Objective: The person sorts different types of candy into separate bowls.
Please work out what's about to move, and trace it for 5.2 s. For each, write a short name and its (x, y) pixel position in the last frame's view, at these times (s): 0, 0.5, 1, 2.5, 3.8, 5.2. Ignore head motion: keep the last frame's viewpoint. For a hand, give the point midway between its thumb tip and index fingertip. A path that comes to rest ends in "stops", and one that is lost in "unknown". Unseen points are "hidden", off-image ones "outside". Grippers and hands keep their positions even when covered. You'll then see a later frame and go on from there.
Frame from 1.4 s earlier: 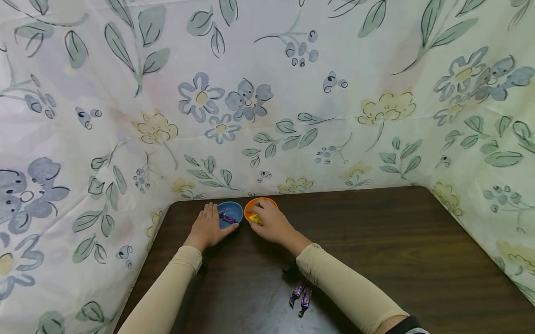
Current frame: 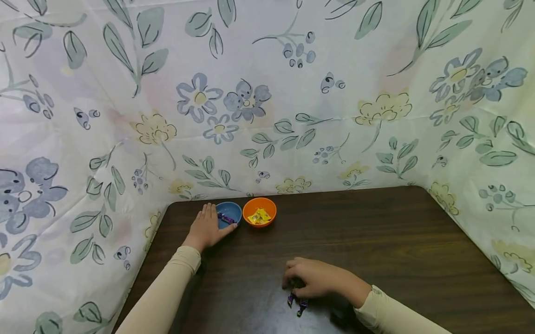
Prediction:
purple wrapped candy: (292, 297) (289, 288) (289, 283) (284, 262) (257, 221) (231, 217)
right hand: (287, 292) (288, 291) (289, 288) (286, 266) (255, 227) (238, 218)

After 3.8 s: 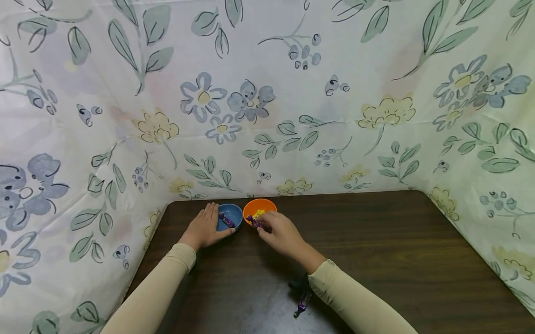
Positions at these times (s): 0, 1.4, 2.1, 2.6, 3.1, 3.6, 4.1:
purple wrapped candy: (257, 223) (232, 218) (229, 222) stops
right hand: (256, 228) (239, 219) (237, 219) (238, 222) (245, 236) (263, 266) (279, 286)

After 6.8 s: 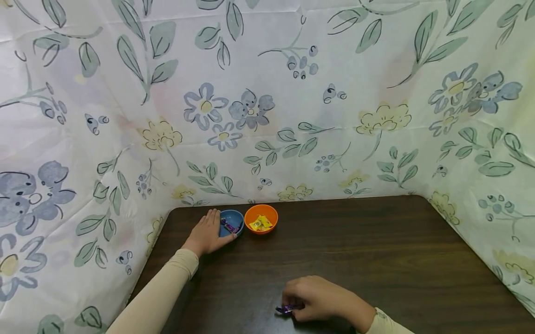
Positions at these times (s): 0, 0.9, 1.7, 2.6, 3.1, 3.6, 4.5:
purple wrapped candy: (288, 308) (269, 293) (261, 264) (253, 248) (248, 238) (246, 228) (237, 220)
right hand: (289, 314) (269, 297) (259, 269) (251, 252) (246, 242) (244, 231) (237, 220)

